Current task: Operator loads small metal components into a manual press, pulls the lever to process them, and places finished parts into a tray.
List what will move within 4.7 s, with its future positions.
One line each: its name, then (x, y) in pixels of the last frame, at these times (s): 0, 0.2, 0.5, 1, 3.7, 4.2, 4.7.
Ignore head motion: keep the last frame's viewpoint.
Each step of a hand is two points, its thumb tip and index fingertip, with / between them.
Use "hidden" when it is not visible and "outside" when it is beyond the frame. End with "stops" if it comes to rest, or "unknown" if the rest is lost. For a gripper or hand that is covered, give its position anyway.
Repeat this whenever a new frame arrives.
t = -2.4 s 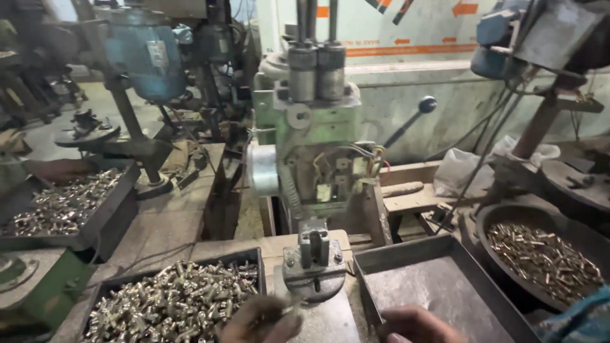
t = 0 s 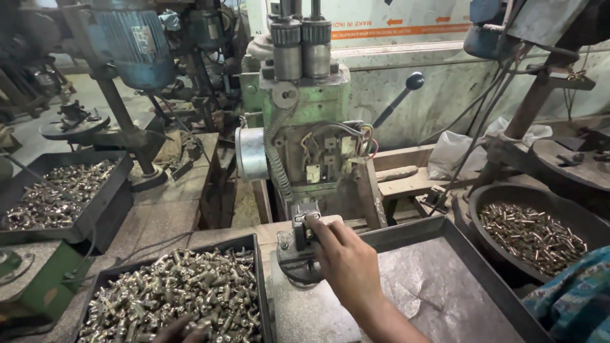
small metal T-fitting: (311, 223) (311, 223) (315, 232) (396, 253) (409, 340) stops
small metal T-fitting: hidden (238, 308) (270, 294) (310, 234) stops
right hand: (315, 246)/(309, 216) (313, 240)/(309, 219) (312, 238)/(310, 217) (385, 261)/(394, 239) unknown

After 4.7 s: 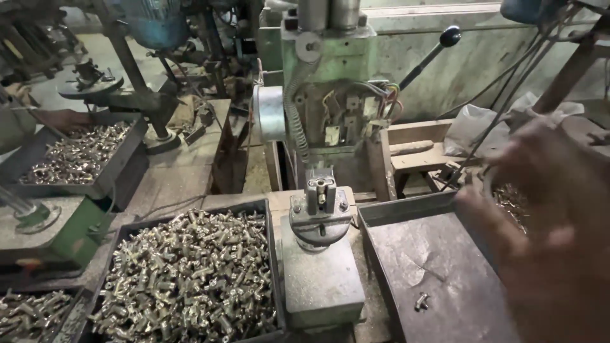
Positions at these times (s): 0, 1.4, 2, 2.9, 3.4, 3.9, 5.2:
press lever with black ball knob: (426, 60) (426, 60) (426, 60) (407, 152) (427, 60) stops
small metal T-fitting: hidden (299, 251) (322, 186) (321, 187) (342, 204) (404, 237) (404, 237)
small metal T-fitting: hidden hidden hidden hidden (274, 250) (326, 184) (322, 193)
left hand: (69, 176)/(69, 159) (293, 246)/(297, 244) (326, 202)/(317, 203) (244, 286)/(246, 269) (260, 249)/(261, 235) (332, 201)/(328, 191) (248, 296)/(249, 276)
right hand: (597, 184)/(566, 161) (401, 278)/(411, 258) (467, 25)/(466, 27) (391, 181)/(385, 169) (341, 214)/(344, 189) (475, 15)/(454, 26) (324, 201)/(321, 179)

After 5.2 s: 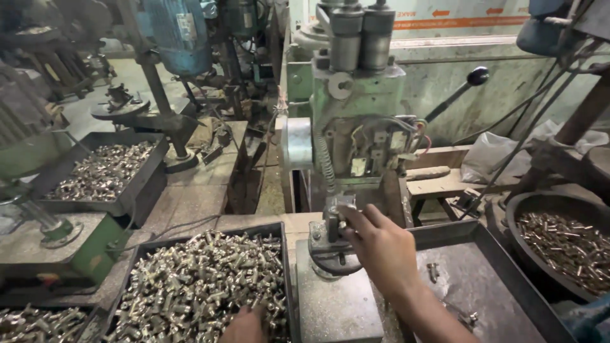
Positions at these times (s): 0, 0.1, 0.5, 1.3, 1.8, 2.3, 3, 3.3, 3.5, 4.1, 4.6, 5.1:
press lever with black ball knob: (453, 97) (453, 97) (453, 97) (436, 185) (414, 186) (452, 101) (452, 101) (446, 109) (448, 150) (420, 200) (448, 107) (448, 107)
small metal T-fitting: (343, 224) (358, 227) (444, 309) outside stops
small metal T-fitting: hidden hidden (241, 309) (344, 226) (344, 226) (344, 222) (439, 222) (484, 289) stops
small metal T-fitting: hidden hidden hidden hidden hidden (235, 321) (345, 220) (344, 220) (339, 225) (339, 225) (349, 236) (452, 339)
small metal T-fitting: hidden hidden hidden hidden hidden hidden hidden hidden hidden hidden (237, 328) (340, 232)
left hand: (260, 327)/(261, 305) (260, 324)/(260, 310) (233, 294)/(245, 284) (293, 297)/(287, 269) (251, 339)/(250, 331) (250, 318)/(247, 305) (351, 244)/(347, 218) (341, 257)/(337, 221) (285, 290)/(278, 275) outside/(257, 329) (239, 330)/(237, 320) (340, 259)/(334, 242)
right hand: (346, 234)/(344, 211) (357, 237)/(360, 215) (438, 317)/(443, 295) (454, 196)/(452, 197) (405, 198)/(405, 199) (345, 238)/(344, 211) (431, 233)/(437, 217) (504, 34)/(481, 27) (450, 135)/(445, 145) (406, 211)/(402, 205) (351, 245)/(349, 220) (436, 256)/(450, 231)

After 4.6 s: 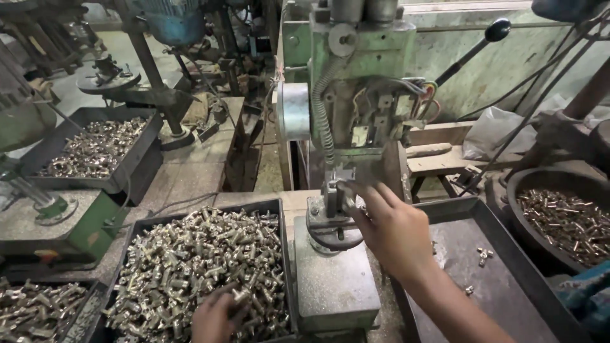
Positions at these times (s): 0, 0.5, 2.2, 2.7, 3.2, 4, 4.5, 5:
small metal T-fitting: (353, 201) (451, 306) (451, 306) (451, 306) hidden hidden hidden hidden
small metal T-fitting: (238, 296) (341, 201) (340, 198) (340, 198) (340, 198) (340, 196) (420, 255) hidden
small metal T-fitting: hidden hidden hidden hidden hidden hidden (240, 294) (345, 200)
left hand: (240, 297)/(238, 288) (342, 225)/(336, 208) unknown
right hand: (354, 212)/(352, 187) (439, 225)/(454, 201) unknown

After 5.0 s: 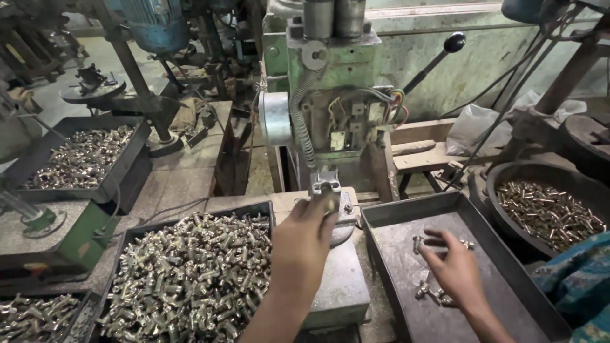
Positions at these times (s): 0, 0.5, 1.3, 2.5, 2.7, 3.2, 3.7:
press lever with black ball knob: (429, 68) (429, 68) (402, 160) (433, 73) (433, 73) (433, 73) (414, 143)
small metal T-fitting: (329, 199) (326, 186) (326, 201) (363, 210) (408, 240) (441, 260) (441, 260)
small metal T-fitting: hidden hidden hidden (240, 266) (289, 256) (330, 198) (324, 194)
left hand: (338, 224)/(338, 205) (332, 204)/(329, 193) (272, 273)/(268, 265) (229, 263)/(240, 272) (280, 252)/(279, 245) (339, 216)/(331, 192) (238, 267)/(228, 256)
right hand: (420, 250)/(429, 232) (424, 205)/(424, 194) (407, 176)/(413, 185) (358, 219)/(366, 197) (400, 242)/(407, 226) (452, 129)/(456, 123) (430, 145)/(428, 151)

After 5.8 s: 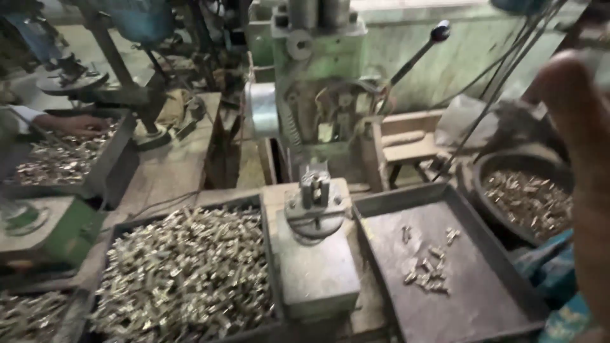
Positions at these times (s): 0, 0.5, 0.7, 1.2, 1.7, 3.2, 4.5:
press lever with black ball knob: (417, 57) (417, 57) (417, 57) (417, 57) (417, 57) (385, 149) (413, 70)
small metal T-fitting: (316, 189) (316, 189) (316, 189) (316, 189) (358, 228) hidden hidden
small metal T-fitting: hidden hidden hidden hidden (231, 298) (315, 192) (420, 266)

